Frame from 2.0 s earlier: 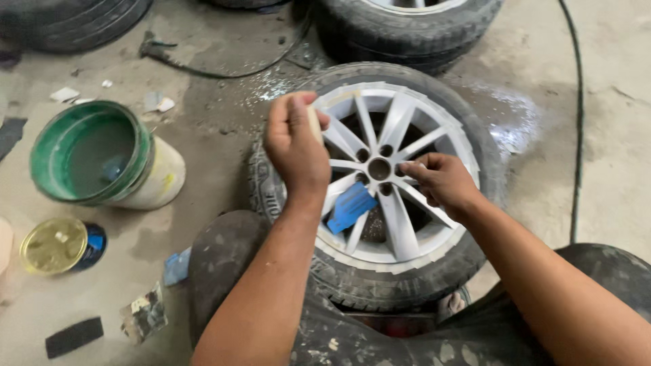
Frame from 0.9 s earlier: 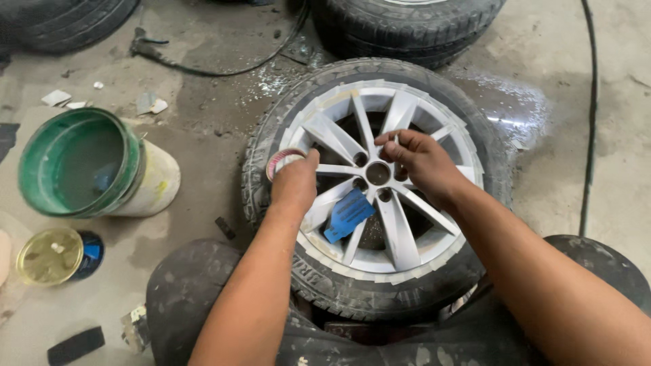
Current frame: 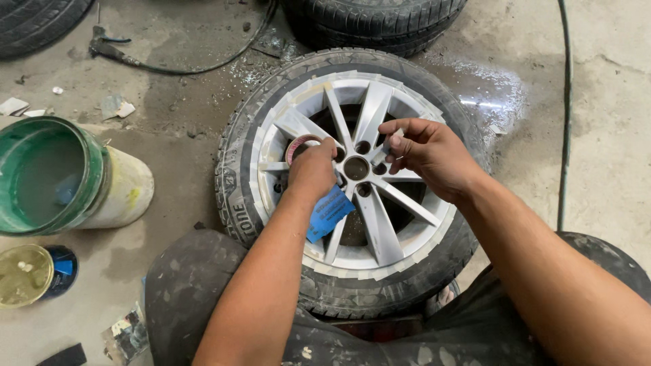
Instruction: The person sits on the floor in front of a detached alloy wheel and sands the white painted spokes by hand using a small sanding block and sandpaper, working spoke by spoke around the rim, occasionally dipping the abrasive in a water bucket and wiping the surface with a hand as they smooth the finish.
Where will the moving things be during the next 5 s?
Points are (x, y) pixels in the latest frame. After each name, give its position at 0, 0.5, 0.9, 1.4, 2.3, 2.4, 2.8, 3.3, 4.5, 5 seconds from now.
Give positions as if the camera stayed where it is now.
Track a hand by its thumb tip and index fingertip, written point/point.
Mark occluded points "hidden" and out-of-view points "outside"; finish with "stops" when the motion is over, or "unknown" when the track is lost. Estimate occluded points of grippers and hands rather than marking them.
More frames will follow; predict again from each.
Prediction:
roll of masking tape: (303, 151) (206, 67) (180, 59) (170, 58) (183, 62) (188, 62) (209, 68) (286, 80) (303, 78) (300, 77)
small whitish tube-shaped valve cover: (393, 144) (351, 169) (280, 182) hidden hidden hidden (279, 187) stops
left hand: (329, 166)/(333, 148) (233, 55)/(221, 55) (196, 43)/(194, 43) (180, 36)/(185, 37) (195, 40)/(201, 45) (200, 40)/(204, 45) (226, 52)/(226, 56) (309, 71)/(299, 69) (323, 72)/(316, 70) (319, 69)/(313, 72)
right hand: (394, 137)/(383, 132) (341, 169)/(339, 163) (272, 186)/(272, 171) (274, 184)/(269, 174) (261, 201)/(270, 190) (259, 205)/(266, 192) (327, 159)/(328, 133) (420, 166)/(423, 142) (398, 145)/(404, 148) (382, 143)/(387, 147)

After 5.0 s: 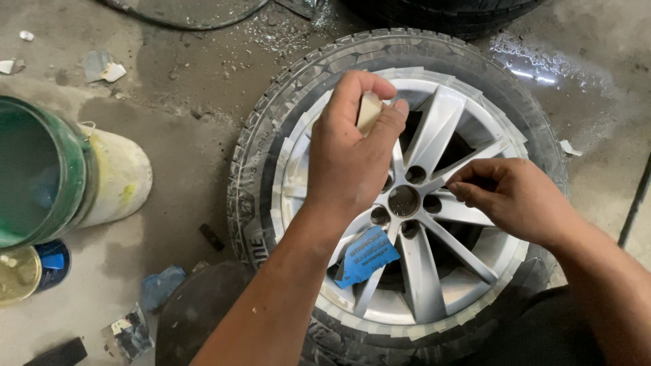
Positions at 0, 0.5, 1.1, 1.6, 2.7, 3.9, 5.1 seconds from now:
roll of masking tape: (369, 112) (429, 129) (426, 280) (386, 265) hidden outside outside
blue sandpaper sheet: (366, 256) (366, 256) (363, 264) (438, 277) (542, 226) (437, 236) (433, 247)
small whitish tube-shaped valve cover: (309, 224) (309, 224) (309, 224) (309, 224) hidden (293, 343) hidden
left hand: (403, 106)/(390, 105) (436, 149)/(453, 112) (441, 293)/(445, 249) (438, 298)/(408, 242) (333, 216)/(341, 209) outside outside
right hand: (451, 188)/(454, 190) (450, 200)/(448, 197) (374, 296)/(371, 258) (491, 294)/(483, 269) (590, 243)/(603, 223) (466, 260)/(473, 253) (464, 276)/(464, 266)

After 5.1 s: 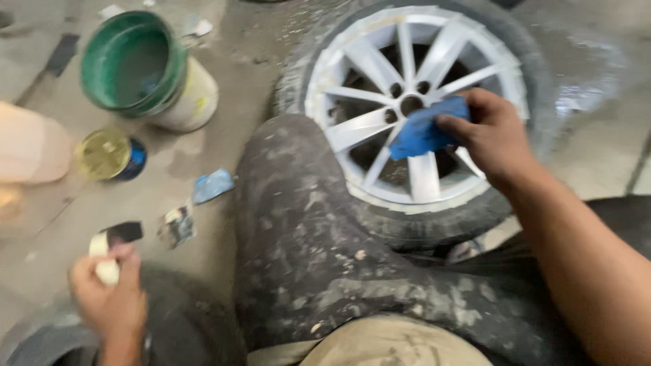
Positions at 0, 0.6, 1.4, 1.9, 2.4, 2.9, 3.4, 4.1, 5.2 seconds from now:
roll of masking tape: (104, 258) hidden hidden hidden (438, 75) (441, 70) (437, 71) (435, 69) hidden
blue sandpaper sheet: (429, 128) (494, 74) (475, 63) (467, 82) (478, 84) (484, 81) (480, 84) (477, 85) (419, 66)
left hand: (142, 254)/(119, 256) (489, 85)/(472, 53) (464, 66)/(466, 63) (465, 63)/(469, 74) (472, 72)/(467, 75) (476, 73)/(471, 68) (473, 72)/(466, 70) (472, 73)/(461, 73) (406, 28)/(409, 33)
right hand: (444, 119)/(445, 112) (518, 69)/(523, 62) (472, 79)/(501, 51) (469, 84)/(463, 80) (493, 70)/(485, 67) (501, 65)/(495, 60) (508, 64)/(500, 70) (501, 71)/(499, 74) (463, 99)/(460, 102)

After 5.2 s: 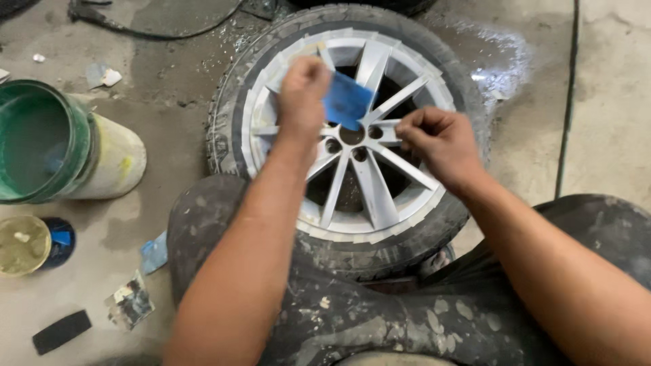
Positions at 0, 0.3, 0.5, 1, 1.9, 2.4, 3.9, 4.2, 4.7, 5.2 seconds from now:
roll of masking tape: hidden hidden (338, 97) (373, 102) (372, 124) hidden hidden hidden hidden hidden
blue sandpaper sheet: (347, 101) (376, 117) (389, 122) (407, 139) (399, 157) (397, 132) (396, 133) (402, 132) (408, 127) (426, 135)
torn blue-grey sandpaper piece: hidden hidden hidden hidden hidden hidden hidden (384, 126) (383, 126) (365, 123)
left hand: (325, 66)/(328, 70) (360, 91)/(364, 95) (378, 100)/(372, 97) (406, 114)/(401, 111) (393, 132)/(388, 136) (390, 114)/(385, 119) (395, 108)/(389, 113) (399, 119)/(393, 118) (400, 130)/(394, 120) (373, 133)/(362, 120)
right hand: (397, 128)/(395, 130) (402, 121)/(398, 119) (412, 115)/(413, 120) (417, 117)/(417, 121) (400, 139)/(408, 141) (406, 116)/(409, 121) (398, 133)/(406, 128) (400, 135)/(407, 131) (399, 141)/(407, 136) (410, 138)/(414, 135)

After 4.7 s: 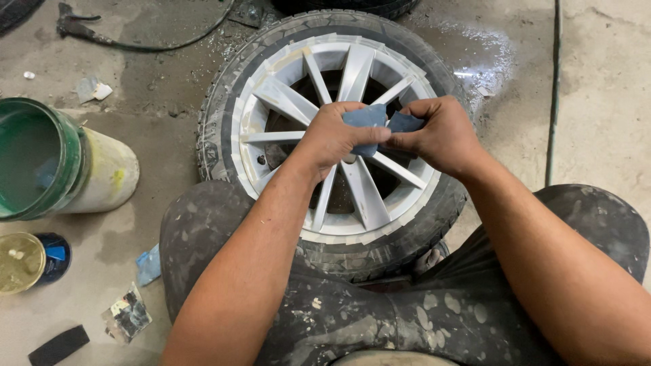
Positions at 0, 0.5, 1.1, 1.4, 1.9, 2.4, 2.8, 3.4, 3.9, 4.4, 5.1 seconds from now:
roll of masking tape: hidden hidden (307, 124) (308, 110) (353, 120) (355, 124) (354, 105) (356, 98) (353, 97) (359, 108) (359, 109)
blue sandpaper sheet: (392, 127) (409, 134) (399, 132) (405, 137) (390, 113) (394, 121) (389, 118) (391, 117) (382, 112) (384, 112) (390, 122)
torn blue-grey sandpaper piece: (364, 127) (349, 125) (344, 149) (342, 162) (342, 162) (342, 162) (342, 162) hidden hidden hidden hidden
left hand: (384, 130)/(379, 120) (360, 135)/(349, 122) (340, 149)/(338, 129) (361, 114)/(347, 105) (379, 106)/(385, 92) (385, 106)/(387, 99) (384, 111)/(386, 96) (385, 114)/(388, 103) (382, 114)/(387, 104) (391, 116)/(391, 105) (391, 113)/(392, 101)
right hand: (384, 141)/(392, 136) (394, 138)/(398, 135) (398, 124)/(400, 123) (400, 118)/(394, 114) (405, 102)/(398, 89) (412, 102)/(401, 101) (406, 108)/(399, 97) (403, 109)/(396, 102) (405, 106)/(397, 102) (403, 109)/(400, 101) (401, 105)/(393, 100)

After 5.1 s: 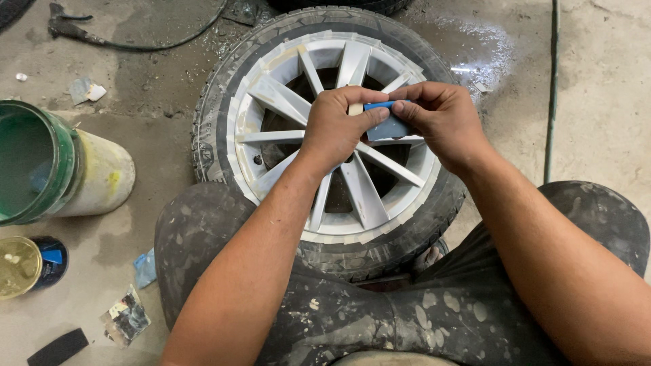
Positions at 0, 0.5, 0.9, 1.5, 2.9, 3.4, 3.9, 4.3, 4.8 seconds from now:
roll of masking tape: (355, 108) (357, 96) (349, 89) (357, 95) (350, 100) (349, 99) (349, 99) (349, 94) (342, 89)
blue sandpaper sheet: (387, 120) (390, 112) (392, 109) (393, 110) (387, 105) (386, 108) (389, 104) (392, 100) (388, 107)
right hand: (398, 103)/(389, 98) (405, 99)/(394, 92) (412, 99)/(396, 94) (400, 101)/(396, 92) (399, 105)/(394, 95) (398, 106)/(393, 102) (394, 110)/(395, 96) (401, 101)/(399, 89) (392, 111)/(384, 102)

